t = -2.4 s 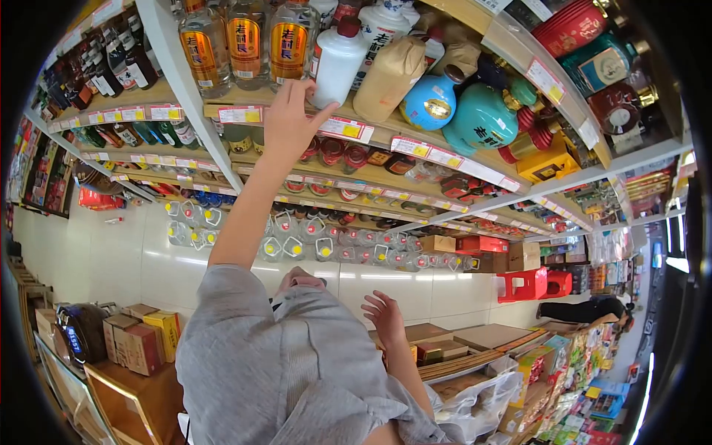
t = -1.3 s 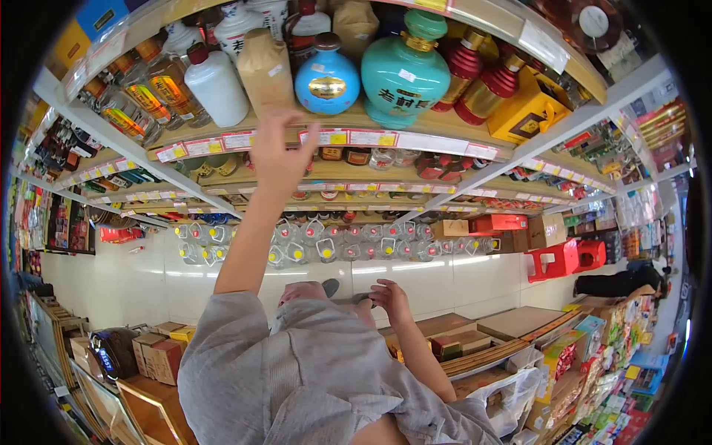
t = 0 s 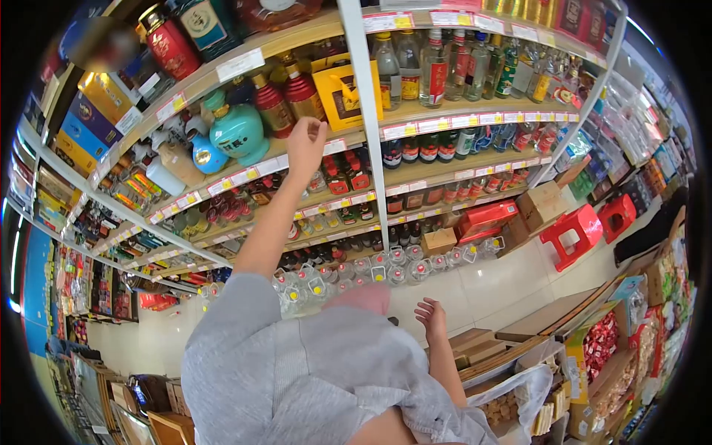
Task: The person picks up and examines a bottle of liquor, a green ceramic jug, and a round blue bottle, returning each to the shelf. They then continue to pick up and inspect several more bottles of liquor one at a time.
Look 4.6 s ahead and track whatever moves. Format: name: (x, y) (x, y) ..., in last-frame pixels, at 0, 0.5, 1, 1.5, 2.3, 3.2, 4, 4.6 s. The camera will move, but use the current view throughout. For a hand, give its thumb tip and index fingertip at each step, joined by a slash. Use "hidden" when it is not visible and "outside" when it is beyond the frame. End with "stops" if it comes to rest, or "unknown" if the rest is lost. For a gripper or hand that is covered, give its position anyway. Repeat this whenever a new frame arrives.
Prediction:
left hand: (326, 126)/(319, 126) (437, 95)/(426, 89) (436, 86)/(428, 84) (467, 92)/(462, 88) (467, 92)/(463, 90) (468, 95)/(464, 94) (467, 94)/(464, 94) (528, 98)/(520, 81)
right hand: (434, 301)/(424, 298) (456, 289)/(446, 286) (503, 265)/(493, 268) (490, 104)/(488, 104) (486, 91)/(484, 93) (503, 88)/(504, 91) (502, 83)/(509, 78) (522, 97)/(528, 80)

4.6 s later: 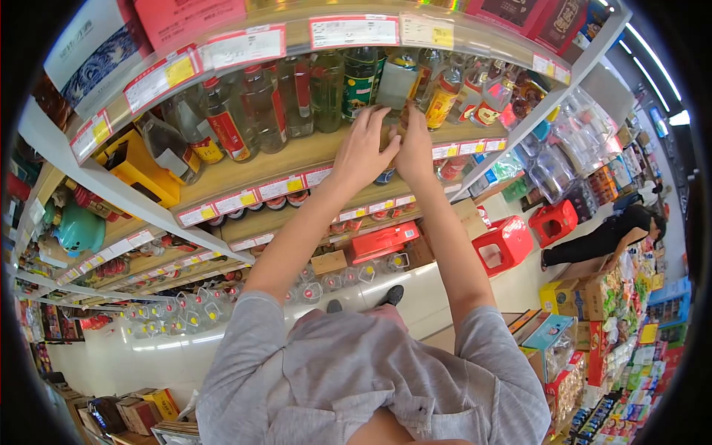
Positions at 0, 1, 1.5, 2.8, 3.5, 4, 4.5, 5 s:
liquor bottle with yellow label: (443, 100) (432, 94) (418, 88) stops
clear bottle with red and cream label: (468, 100) (468, 100) (468, 100) (448, 89) (442, 94) stops
clear bottle with red and cream label: (493, 103) (493, 103) (493, 103) (493, 103) (493, 100) (479, 94) (474, 91) (469, 95)
left hand: (395, 138)/(386, 109) (409, 111)/(404, 99) (412, 114)/(406, 103) (414, 115)/(408, 104) unknown
right hand: (395, 130)/(411, 101) (434, 118)/(451, 101) (423, 114)/(440, 98) (443, 106)/(469, 92) (483, 109)/(500, 105) (470, 105)/(486, 99) (464, 110)/(479, 97) (467, 112)/(478, 100)

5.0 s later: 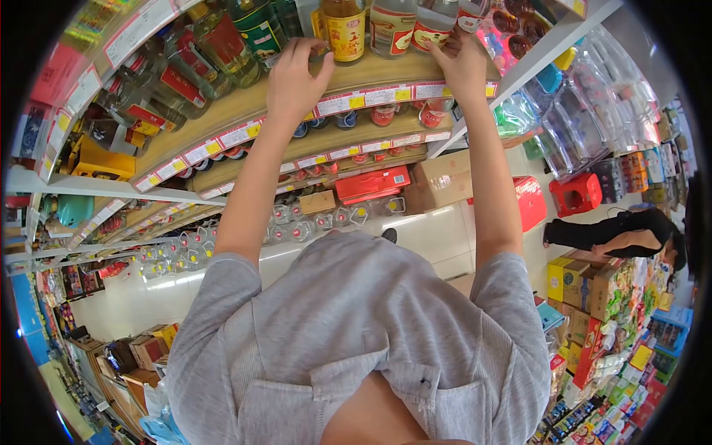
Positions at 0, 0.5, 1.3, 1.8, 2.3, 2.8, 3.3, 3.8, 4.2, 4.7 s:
left hand: (330, 55)/(321, 45) (333, 56)/(325, 49) (330, 56)/(325, 48) (330, 54)/(325, 48) (332, 57)/(326, 51) (338, 63)/(328, 56) (307, 207)/(299, 201) (278, 308)/(277, 305) (274, 321)/(273, 318) (273, 298)/(270, 294)
right hand: (428, 44)/(449, 29) (379, 125)/(399, 113) (365, 118)/(388, 105) (368, 120)/(389, 107) (425, 89)/(429, 79) (380, 57)/(375, 52) (338, 94)/(334, 91) (268, 141)/(274, 138) (265, 137)/(275, 133) (269, 145)/(273, 143)

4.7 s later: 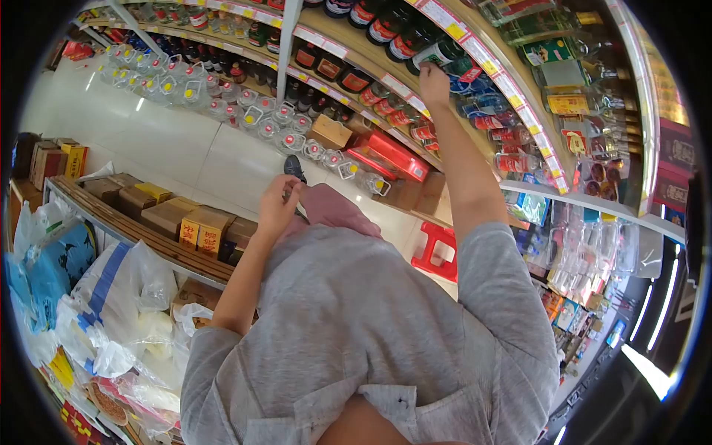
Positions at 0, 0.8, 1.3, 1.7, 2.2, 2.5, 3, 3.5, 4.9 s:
small clear bottle with red label: (507, 136) (507, 136) (500, 128) (498, 128) (495, 123) stops
left hand: (299, 187)/(296, 181) (385, 169)/(385, 155) (476, 120)/(468, 101) (473, 116)/(466, 98) (474, 115)/(466, 101) (461, 105)/(454, 86) (462, 106)/(456, 95) (454, 94)/(440, 75) (430, 75)/(420, 64)
right hand: (424, 66)/(421, 66) (499, 166)/(513, 170) (482, 127)/(499, 127) (481, 127)/(497, 126) (479, 125)/(495, 125) stops

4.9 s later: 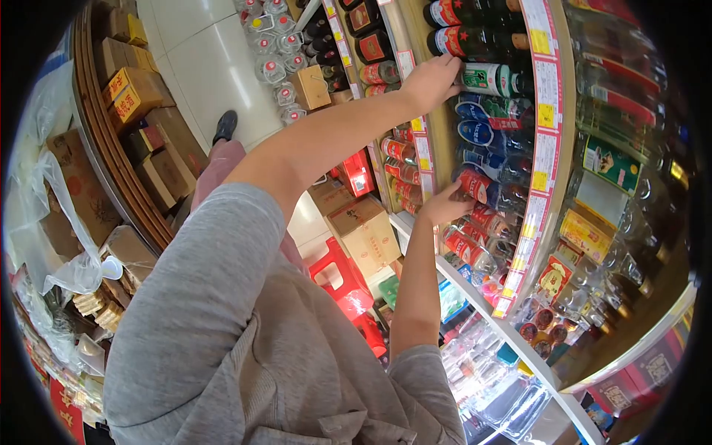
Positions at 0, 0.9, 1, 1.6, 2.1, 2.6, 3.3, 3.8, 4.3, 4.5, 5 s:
left hand: (457, 88)/(457, 68) (449, 46)/(452, 26) (450, 47)/(451, 28) (445, 21)/outside (441, 16)/outside (440, 14)/outside outside outside outside outside outside
right hand: (459, 181)/(472, 194) (423, 153)/(436, 152) (427, 135)/(434, 133) (445, 119)/(430, 128) (437, 103)/(426, 117) (437, 109)/(423, 110) (438, 107)/(422, 110) (442, 107)/(422, 111) (445, 107)/(422, 112) (441, 109)/(421, 112) (441, 109)/(416, 107)

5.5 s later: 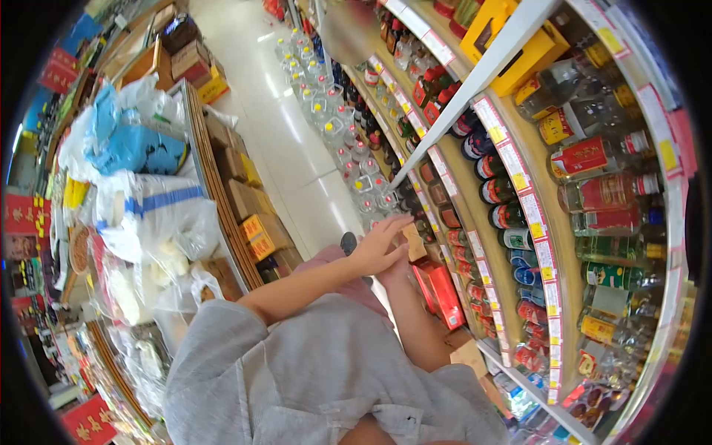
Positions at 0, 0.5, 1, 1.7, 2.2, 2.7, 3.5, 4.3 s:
left hand: (406, 246)/(411, 221) (332, 178)/(335, 169) (257, 145)/(260, 144) (251, 110)/(253, 110) (218, 73)/(219, 75) (217, 51)/(219, 54) (222, 25)/(225, 27) outside
right hand: (405, 231)/(388, 223) (378, 105)/(375, 109) (387, 63)/(395, 66) (348, 28)/(357, 25) (344, 23)/(354, 22) (280, 12)/(285, 11) outside outside

